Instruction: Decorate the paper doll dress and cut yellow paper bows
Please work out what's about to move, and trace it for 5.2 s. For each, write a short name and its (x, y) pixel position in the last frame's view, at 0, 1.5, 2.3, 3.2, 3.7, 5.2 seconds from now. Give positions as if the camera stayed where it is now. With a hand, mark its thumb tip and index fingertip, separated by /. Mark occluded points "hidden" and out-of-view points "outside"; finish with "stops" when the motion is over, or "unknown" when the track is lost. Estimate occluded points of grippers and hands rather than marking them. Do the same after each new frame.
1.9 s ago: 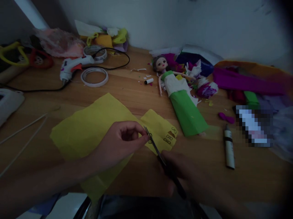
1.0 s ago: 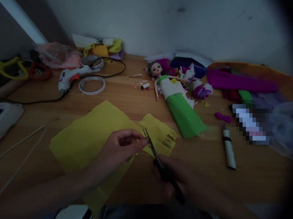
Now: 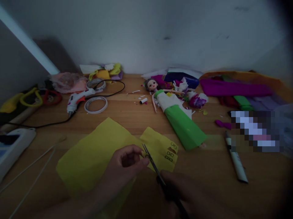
right hand: (163, 213)/(158, 203) (167, 215)/(165, 202) (168, 211)/(164, 203) (165, 205)/(164, 202) (168, 206)/(166, 202) (162, 199)/(171, 203)

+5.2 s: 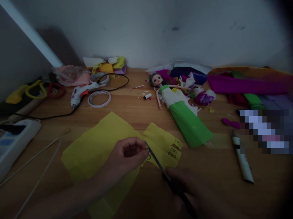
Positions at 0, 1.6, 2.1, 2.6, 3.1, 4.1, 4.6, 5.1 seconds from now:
left hand: (151, 152)/(143, 154) (151, 152)/(144, 156) (151, 153)/(144, 157) (151, 153)/(144, 157) (151, 155)/(145, 157) stops

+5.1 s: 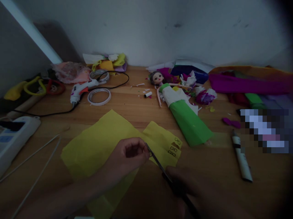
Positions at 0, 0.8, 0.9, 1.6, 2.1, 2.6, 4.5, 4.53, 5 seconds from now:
black-handled scissors: (166, 174) (166, 174) (166, 174) (165, 151) (161, 153) (161, 153) (165, 148) (166, 148) (181, 150)
large yellow paper sheet: (113, 151) (113, 151) (113, 151) (113, 151) (113, 151) (113, 151) (113, 151) (113, 151) (107, 138)
small yellow paper bow cutout: (150, 152) (149, 152) (149, 152) (149, 143) (149, 138) (155, 144) (175, 88) stops
left hand: (153, 153)/(147, 156) (151, 154)/(147, 155) (151, 153)/(147, 156) (152, 144)/(147, 147) (151, 143)/(148, 146) (152, 150)/(153, 152) unknown
right hand: (168, 195)/(166, 198) (171, 196)/(169, 199) (170, 195)/(170, 200) (168, 164)/(172, 166) (165, 147)/(160, 146) (158, 146)/(159, 147) (176, 160)/(176, 154) (177, 160)/(177, 154) (191, 203)/(177, 169)

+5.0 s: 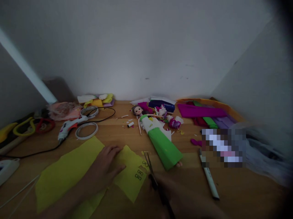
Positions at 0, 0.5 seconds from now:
black-handled scissors: (153, 176) (161, 165)
left hand: (123, 164)/(123, 151) (128, 166)/(124, 161)
right hand: outside/(148, 196) (155, 173)/(155, 180)

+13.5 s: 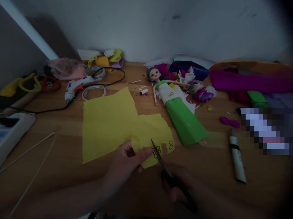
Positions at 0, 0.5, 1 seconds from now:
black-handled scissors: (168, 173) (169, 172) (179, 176)
large yellow paper sheet: (121, 128) (125, 124) (122, 121)
left hand: (156, 148)/(146, 156) (152, 145)/(150, 144) (144, 133)/(142, 137)
right hand: (162, 194)/(165, 196) (164, 193)/(169, 198) (184, 199)/(178, 198)

